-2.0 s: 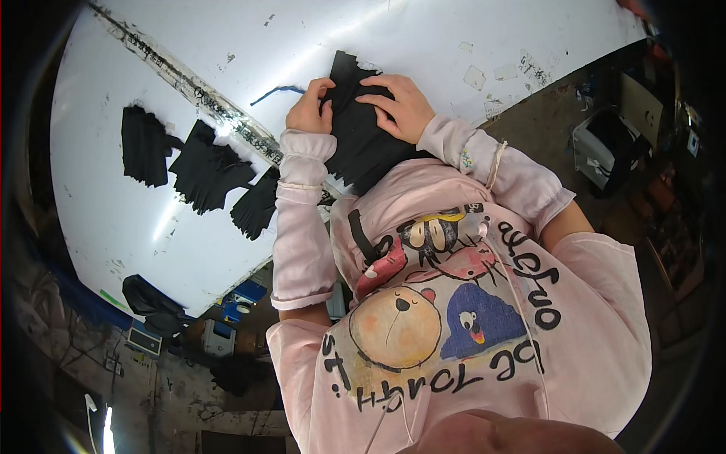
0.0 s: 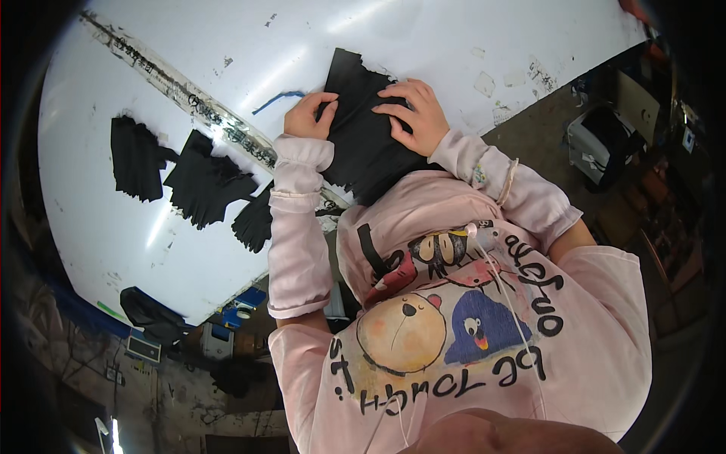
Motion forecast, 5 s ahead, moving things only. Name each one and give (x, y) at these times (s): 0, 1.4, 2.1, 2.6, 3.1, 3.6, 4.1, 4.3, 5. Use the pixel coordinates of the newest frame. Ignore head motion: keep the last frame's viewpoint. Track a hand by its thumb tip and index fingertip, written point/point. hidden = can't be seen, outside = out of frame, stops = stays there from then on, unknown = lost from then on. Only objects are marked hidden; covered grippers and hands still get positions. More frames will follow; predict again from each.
bunch of black fabric strips: (344, 89) (348, 92) (310, 27) (294, 34) stops
left hand: (332, 104)/(332, 94) (352, 124)/(339, 109) (295, 56)/(287, 14) (360, 126)/(359, 115) (351, 111)/(350, 107) (353, 123)/(350, 114) (351, 120)/(353, 114) (353, 120)/(351, 112) (343, 114)/(347, 109)

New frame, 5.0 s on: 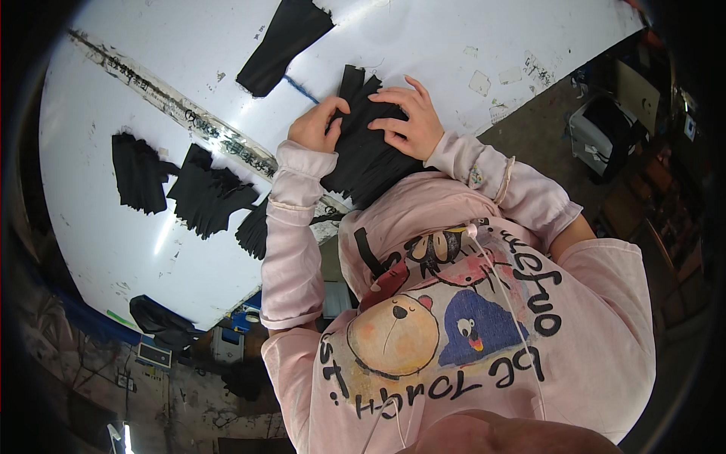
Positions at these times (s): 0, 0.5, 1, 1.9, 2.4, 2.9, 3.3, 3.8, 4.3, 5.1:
bunch of black fabric strips: (348, 98) (352, 99) (353, 98) (351, 100) (349, 100) (351, 100) (351, 100) (329, 70) (304, 31) (281, 43)
left hand: (338, 121)/(342, 115) (343, 129)/(345, 119) (352, 131)/(345, 128) (347, 129)/(343, 126) (347, 131)/(340, 127) (349, 134)/(341, 128) (349, 132)/(340, 125) (311, 97)/(308, 76) (288, 57)/(277, 22) (348, 134)/(351, 123)

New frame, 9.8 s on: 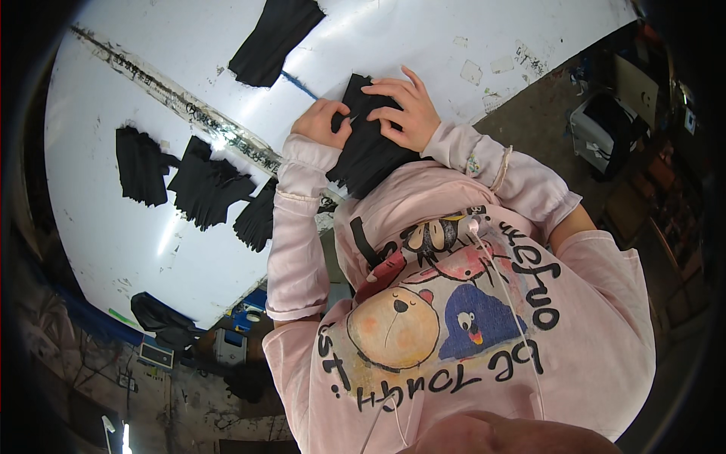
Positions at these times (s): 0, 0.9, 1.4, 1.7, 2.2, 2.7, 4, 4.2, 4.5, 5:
bunch of black and gray fabric strips: (353, 103) (354, 105) (354, 105) (353, 104) (313, 43) (287, 52) stops
left hand: (345, 119)/(342, 110) (345, 125)/(343, 111) (344, 123)/(342, 111) (347, 124)/(342, 113) (302, 67)/(290, 40) (345, 129)/(342, 115) (337, 127)/(334, 118) (337, 127)/(336, 119) (347, 128)/(339, 119) (349, 130)/(340, 119)

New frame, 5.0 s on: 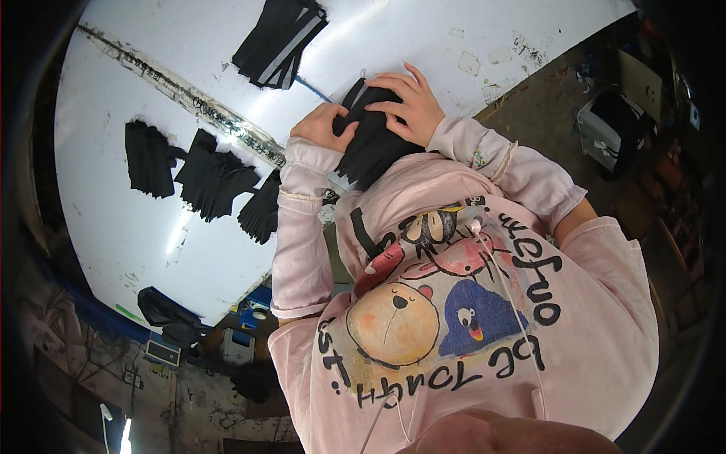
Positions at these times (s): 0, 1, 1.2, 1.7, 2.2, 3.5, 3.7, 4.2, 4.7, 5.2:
left hand: (349, 122)/(341, 111) (345, 120)/(341, 103) (344, 121)/(340, 104) (347, 123)/(344, 108) (342, 117)/(334, 103) stops
right hand: (392, 114)/(376, 113) (389, 117)/(375, 115) (386, 118)/(375, 117) (378, 112)/(376, 106) (387, 119)/(382, 116) (381, 112)/(384, 111) (383, 115)/(383, 116) (374, 116)/(367, 113) stops

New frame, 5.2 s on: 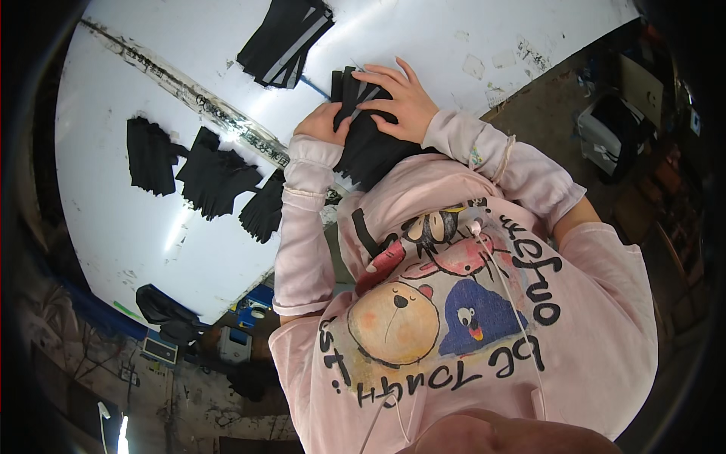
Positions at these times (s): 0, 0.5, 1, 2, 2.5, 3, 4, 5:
bunch of black and gray fabric strips: (348, 98) (308, 40) (309, 51) stops
left hand: (349, 116)/(337, 99) (295, 56)/(282, 31) (367, 130)/(361, 114) (355, 123)/(355, 109) (360, 125)/(358, 115) (355, 120)/(350, 112) (359, 128)/(354, 119) (356, 119)/(347, 114)
right hand: (378, 116)/(368, 110) (379, 118)/(375, 107) (393, 121)/(389, 112) (394, 118)/(392, 111) (390, 111)/(390, 103) (387, 117)/(382, 115) (380, 112)/(380, 104) (389, 117)/(382, 119)

